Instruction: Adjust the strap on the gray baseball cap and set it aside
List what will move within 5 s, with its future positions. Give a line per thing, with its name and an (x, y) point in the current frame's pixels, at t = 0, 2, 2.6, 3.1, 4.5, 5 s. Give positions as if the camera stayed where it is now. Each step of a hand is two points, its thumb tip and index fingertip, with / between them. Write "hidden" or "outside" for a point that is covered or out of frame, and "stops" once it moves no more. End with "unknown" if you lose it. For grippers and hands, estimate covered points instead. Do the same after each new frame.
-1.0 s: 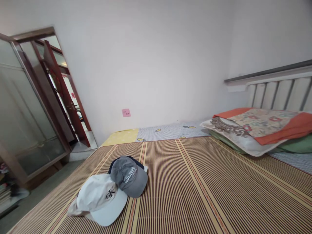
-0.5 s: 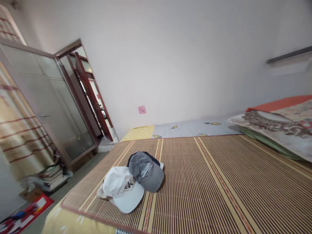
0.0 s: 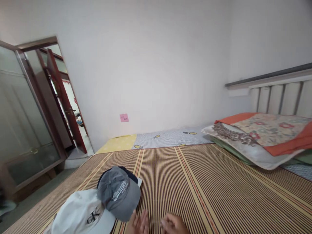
gray baseball cap: (118, 192) (176, 203) (170, 208) (175, 225) (175, 213) (172, 209)
left hand: (139, 208)/(139, 207) (169, 217)/(168, 203) (156, 202)/(154, 206) (167, 233)/(165, 228) (163, 204)/(164, 208) (160, 199)/(163, 206)
right hand: (159, 213)/(162, 224) (193, 199)/(189, 201) (192, 203)/(193, 208) (185, 209)/(182, 204) outside (176, 233)/(172, 230)

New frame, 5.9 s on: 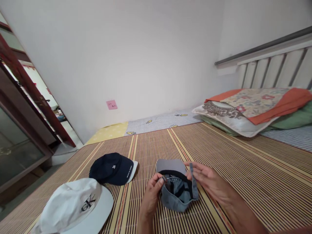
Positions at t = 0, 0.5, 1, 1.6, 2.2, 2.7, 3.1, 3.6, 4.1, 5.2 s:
gray baseball cap: (176, 187) (174, 186) (174, 188) (176, 190) (177, 193) (178, 194) (178, 194) (178, 194) (179, 191) (179, 189)
left hand: (164, 177)/(164, 182) (166, 178)/(167, 181) (165, 177)/(166, 184) (170, 178)/(167, 186) (174, 182)/(169, 190) (174, 184)/(170, 193) (179, 188)/(181, 197) (178, 184)/(175, 193) (179, 188)/(179, 184) (177, 181)/(174, 181)
right hand: (190, 169)/(184, 164) (172, 172)/(174, 177) (169, 176)/(173, 180) (170, 174)/(170, 180) (173, 184)/(170, 182) (175, 189)/(174, 188) (170, 181)/(171, 182) (173, 187)/(173, 186) (174, 171)/(177, 175) (179, 179)/(179, 179)

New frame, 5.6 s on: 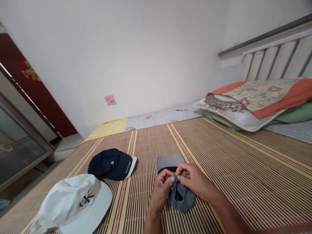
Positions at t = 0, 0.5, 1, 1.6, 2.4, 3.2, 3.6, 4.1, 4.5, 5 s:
left hand: (175, 177)/(173, 179) (174, 175)/(174, 179) (176, 178)/(174, 178) (177, 179)/(176, 181) (177, 181)/(176, 183) (174, 175)/(174, 177) (174, 176)/(173, 175) (172, 177)/(172, 179) (170, 179)/(171, 181) (165, 172)/(168, 179)
right hand: (177, 178)/(177, 179) (179, 178)/(177, 177) (179, 176)/(176, 176) (179, 177)/(177, 176) (179, 180)/(173, 178) (171, 180)/(171, 182) (176, 173)/(171, 174) (181, 172)/(178, 173) (179, 178)/(174, 176) (178, 182)/(172, 177)

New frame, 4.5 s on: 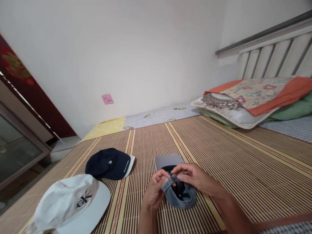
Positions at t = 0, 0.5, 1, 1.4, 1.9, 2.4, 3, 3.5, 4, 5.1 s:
left hand: (168, 177)/(169, 179) (163, 170)/(166, 177) (171, 176)/(168, 179) (167, 176)/(162, 178) (159, 179)/(157, 178) (159, 178)/(158, 184) (158, 180)/(162, 173) (155, 169)/(159, 168) (156, 169)/(162, 167) (152, 168)/(165, 167)
right hand: (177, 176)/(172, 174) (175, 180)/(170, 175) (177, 178)/(172, 174) (178, 179)/(173, 173) (187, 177)/(188, 180) (188, 171)/(188, 176) (187, 174)/(181, 171) (189, 160)/(184, 159) (188, 162)/(185, 164) (192, 156)/(177, 160)

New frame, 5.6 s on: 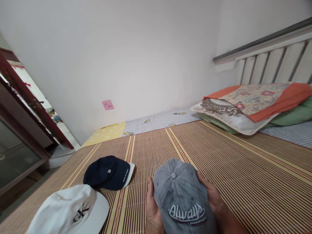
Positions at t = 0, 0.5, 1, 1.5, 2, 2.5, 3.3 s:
gray baseball cap: (183, 201) (182, 199) (178, 198) (182, 197) (186, 195) (184, 196) (182, 196)
left hand: (151, 177)/(168, 175) (147, 179)/(168, 178) (147, 177)/(160, 174) (153, 177)/(162, 173) (155, 177)/(167, 174) (156, 177)/(165, 172) (155, 175)/(169, 172)
right hand: (193, 171)/(183, 174) (193, 167)/(178, 173) (191, 170)/(176, 170) (193, 175)/(182, 169) (195, 175)/(183, 168) (191, 167)/(187, 171) (186, 176)/(183, 175)

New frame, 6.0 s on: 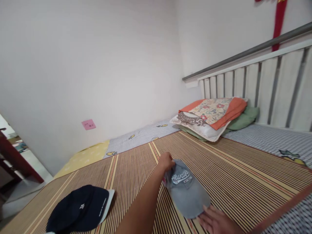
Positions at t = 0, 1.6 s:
gray baseball cap: (185, 187) (200, 206)
left hand: (175, 160)/(173, 160) (179, 211)/(177, 197)

